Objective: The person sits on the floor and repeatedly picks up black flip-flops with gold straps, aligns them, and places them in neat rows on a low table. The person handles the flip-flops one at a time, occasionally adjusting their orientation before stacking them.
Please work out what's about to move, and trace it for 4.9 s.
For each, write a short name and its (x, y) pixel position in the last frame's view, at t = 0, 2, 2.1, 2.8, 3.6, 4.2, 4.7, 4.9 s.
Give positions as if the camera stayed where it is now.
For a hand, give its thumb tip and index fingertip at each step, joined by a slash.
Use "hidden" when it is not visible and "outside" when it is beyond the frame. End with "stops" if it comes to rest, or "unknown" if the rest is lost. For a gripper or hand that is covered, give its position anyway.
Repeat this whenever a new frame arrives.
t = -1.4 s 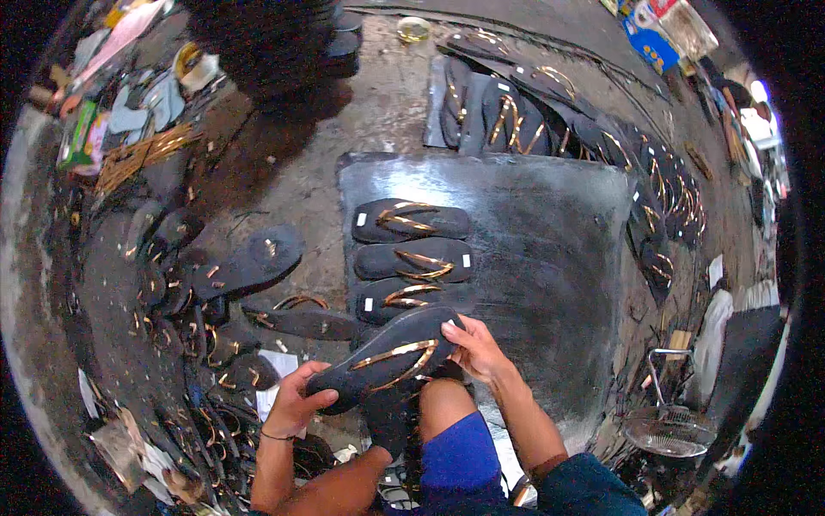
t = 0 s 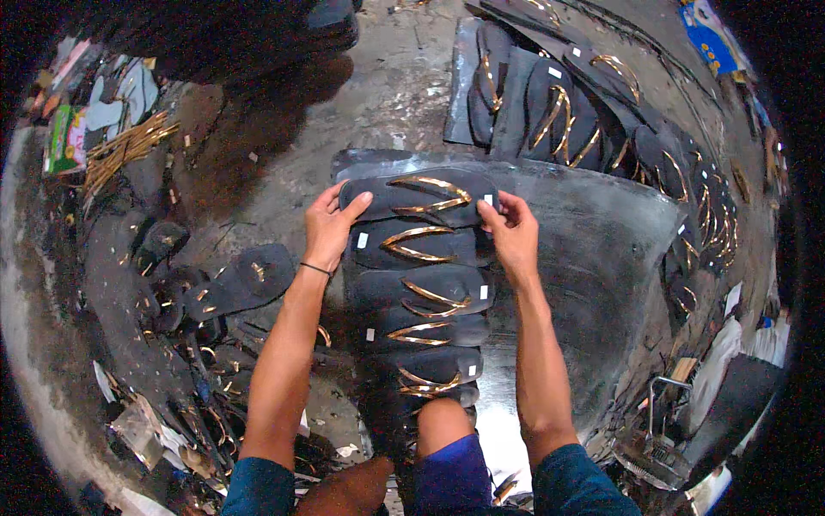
black flip-flop with gold straps: (419, 200) (432, 234) stops
black flip-flop with gold straps: hidden (446, 474) (452, 469) (512, 444) (496, 478) (494, 464) (500, 460) (487, 461)
knife with orange handle: hidden (522, 461) (519, 461) (578, 461) (563, 487) stops
left hand: (370, 196)/(354, 183) (440, 507)/(442, 495) (447, 502)/(448, 490) (499, 458)/(510, 447) (471, 497)/(470, 479) (469, 476)/(460, 466) (472, 475)/(466, 470) (460, 474)/(457, 467)
right hand: (481, 206)/(495, 194) (506, 468)/(520, 463) (500, 475)/(514, 469) (558, 490)/(572, 486) (530, 488)/(540, 477) (527, 473)/(539, 464) (527, 466)/(538, 457) (515, 470)/(525, 462)

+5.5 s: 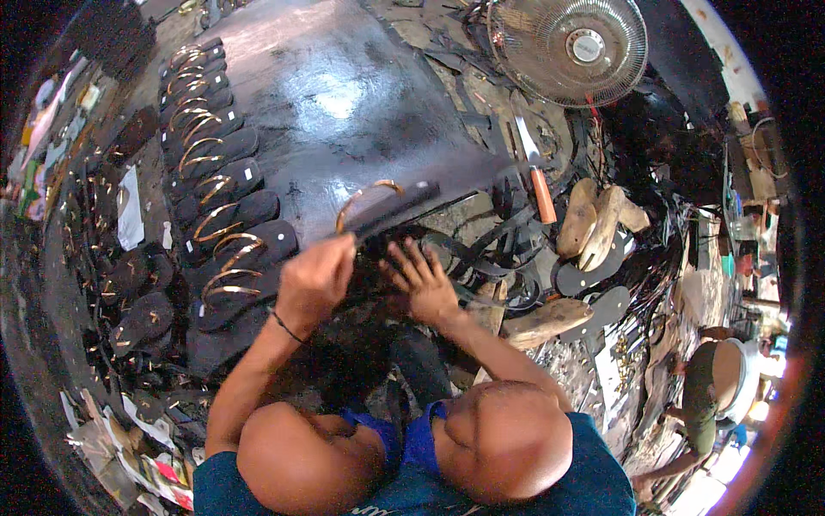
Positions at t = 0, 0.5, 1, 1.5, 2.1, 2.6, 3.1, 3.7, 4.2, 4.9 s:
black flip-flop with gold straps: (387, 210) (369, 250) stops
black flip-flop with gold straps: hidden hidden (190, 374) (194, 397) (176, 368) (232, 264) (323, 172) (366, 213) (356, 212) (356, 212)
black flip-flop with gold straps: hidden hidden hidden (306, 379) (306, 379) (306, 379) (306, 379) (306, 379) (306, 379) (336, 303)
left hand: (352, 256)/(352, 243) (383, 304)/(384, 295) (237, 373)/(235, 362) (219, 387)/(193, 398) (132, 389)/(119, 362) (180, 246)/(193, 239) (252, 196)/(263, 189) (322, 238)/(295, 222) (275, 294)/(262, 286) (301, 360)/(297, 343)
right hand: (401, 300)/(394, 269) (538, 273)/(542, 256) (445, 250)/(422, 221) (351, 303)/(335, 277) (239, 367)/(213, 329) (285, 297)/(278, 273) (403, 145)/(392, 127) (408, 189)/(423, 178) (364, 269)/(356, 256) (345, 254)/(342, 248)

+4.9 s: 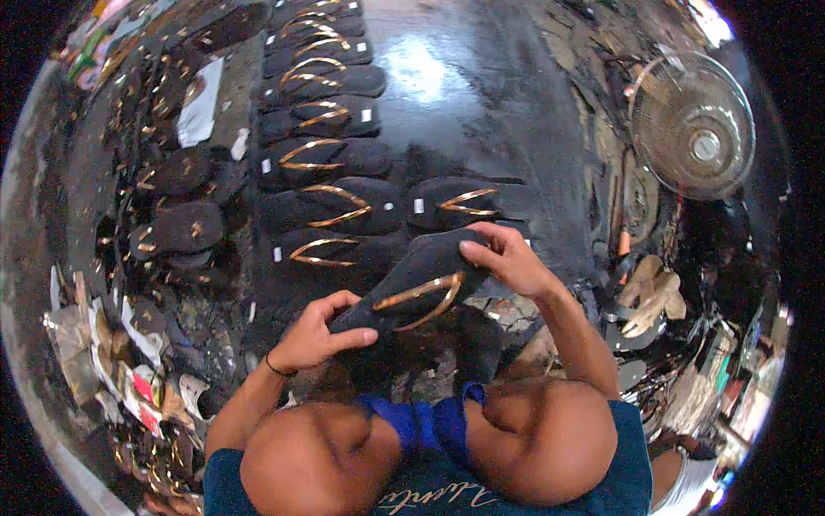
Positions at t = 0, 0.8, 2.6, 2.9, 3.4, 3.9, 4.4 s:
black flip-flop with gold straps: (412, 286) (466, 169) hidden (460, 163) stops
black flip-flop with gold straps: hidden hidden (146, 129) outside (459, 94) (452, 126) hidden
left hand: (373, 340)/(368, 317) (421, 163)/(400, 147) (124, 214)/(120, 176) (220, 66)/(201, 25) (392, 86)/(393, 82) (406, 136)/(382, 128) (341, 209)/(331, 199)
right hand: (461, 249)/(452, 238) (516, 161)/(524, 155) (221, 151)/(233, 110) (469, 10)/outside (518, 99)/(516, 89) (487, 122)/(514, 111) (369, 132)/(360, 108)

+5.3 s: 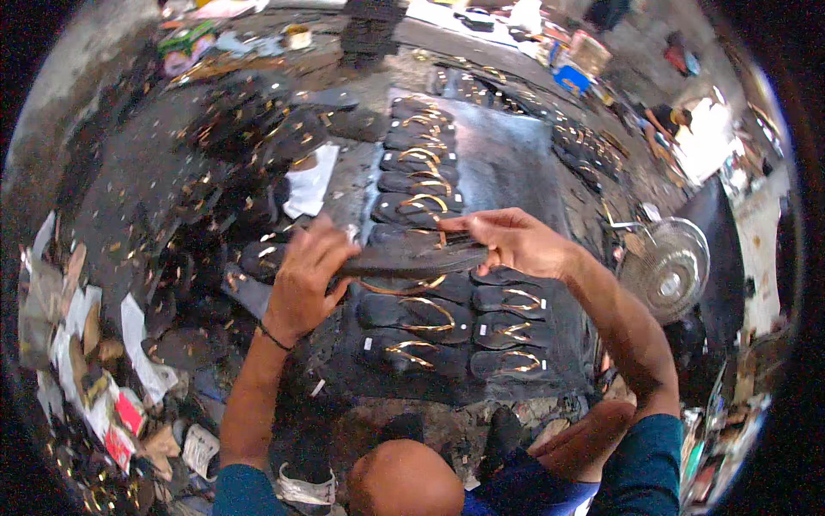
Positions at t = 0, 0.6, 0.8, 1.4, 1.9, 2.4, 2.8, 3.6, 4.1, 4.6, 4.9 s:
black flip-flop with gold straps: (406, 261) (533, 244) (545, 179) (511, 255) (514, 239) stops
black flip-flop with gold straps: hidden hidden hidden hidden (317, 257) (302, 250) (384, 166) (544, 181) (600, 179) (522, 167) (514, 182)
left hand: (347, 282)/(356, 245) (484, 277)/(480, 262) (512, 168)/(505, 157) (486, 250)/(472, 239) (431, 256)/(404, 228) (344, 262)/(318, 250) (366, 195)/(343, 174) (589, 187)/(585, 176) (606, 170)/(597, 163) (502, 148)/(498, 151) (514, 200)/(496, 187)
right hand: (472, 230)/(447, 232) (578, 215)/(567, 228) (598, 186)/(583, 182) (541, 259)/(544, 261) (467, 230)/(463, 218) (339, 240)/(334, 231) (377, 205)/(370, 187) (589, 189)/(595, 184) (587, 221)/(581, 220) (527, 212)/(522, 210) (514, 222)/(512, 220)

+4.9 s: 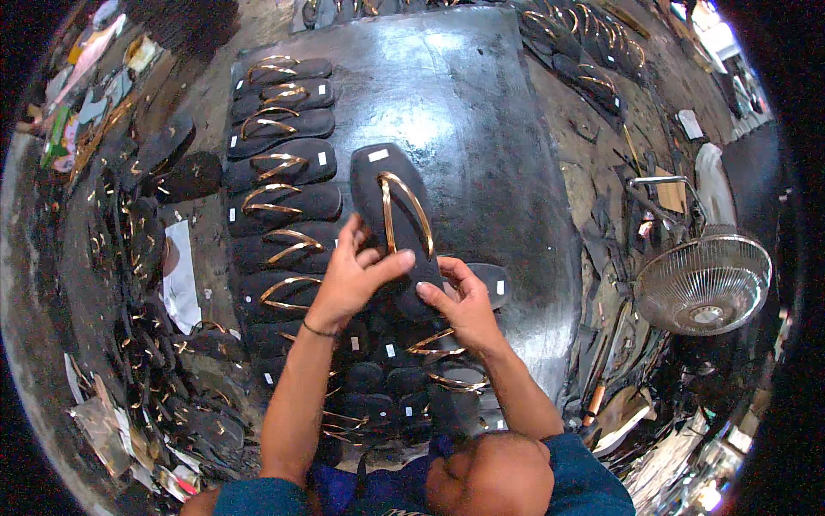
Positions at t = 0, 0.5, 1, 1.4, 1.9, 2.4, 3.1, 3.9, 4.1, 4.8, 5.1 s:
black flip-flop with gold straps: (397, 232) (416, 199) (418, 229) (425, 244) (436, 244) (458, 241) stops
black flip-flop with gold straps: hidden hidden hidden hidden hidden (221, 345) (216, 311) (257, 217) (291, 184) (383, 126) (385, 147)
left hand: (410, 255)/(386, 213) (432, 264)/(423, 240) (337, 214)/(340, 194) (364, 245)/(362, 233) (393, 257)/(362, 248) (221, 337)/(218, 312) (196, 271)/(212, 271) (222, 298)/(248, 251) (258, 238)/(278, 222) (359, 149)/(362, 160) (380, 173)/(369, 196)
right hand: (420, 286)/(428, 262) (444, 266)/(446, 244) (489, 247)/(485, 214) (486, 234)/(484, 220) (483, 233)/(502, 220) (387, 270)/(376, 244) (212, 270)/(221, 241) (301, 120)/(318, 112) (352, 52)/(350, 68) (400, 170)/(387, 162) (418, 161)/(404, 153)

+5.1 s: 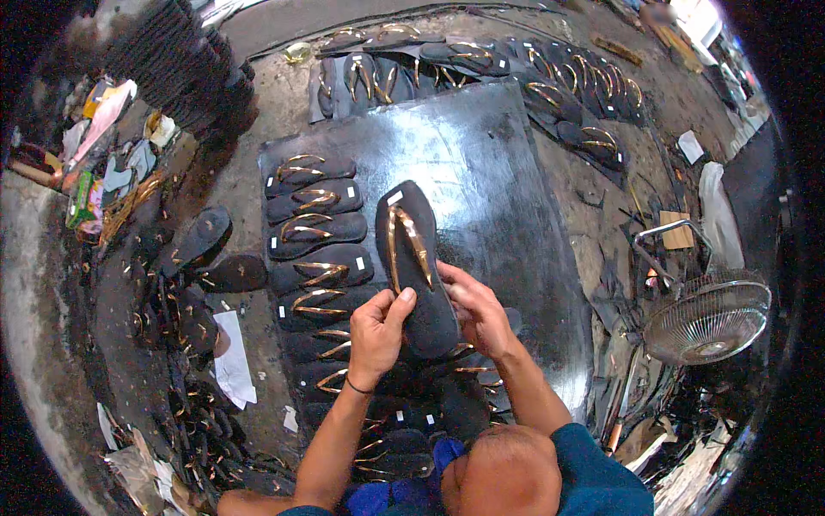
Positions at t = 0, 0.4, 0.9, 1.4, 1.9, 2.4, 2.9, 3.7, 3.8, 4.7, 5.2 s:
black flip-flop with gold straps: (415, 268) (420, 273) (394, 283) (415, 295) (404, 295) (406, 309) (436, 278) (458, 284) (451, 293) (449, 298) (440, 299)
left hand: (414, 295)/(406, 313) (370, 281)/(376, 271) (374, 300)/(378, 289) (398, 310)/(375, 284) (386, 306)/(364, 284) (394, 321)/(379, 294) (387, 289)/(385, 277) (305, 294)/(300, 296) (245, 317)/(237, 309) (390, 314)/(390, 294) (228, 324)/(199, 311)
right hand: (444, 288)/(431, 273) (431, 299)/(430, 288) (435, 322)/(418, 309) (439, 344)/(409, 325) (423, 337)/(412, 331) (458, 304)/(456, 281) (496, 255)/(499, 239) (514, 273)/(518, 261) (506, 281)/(512, 266) (501, 281)/(523, 260) (471, 286)/(480, 272)

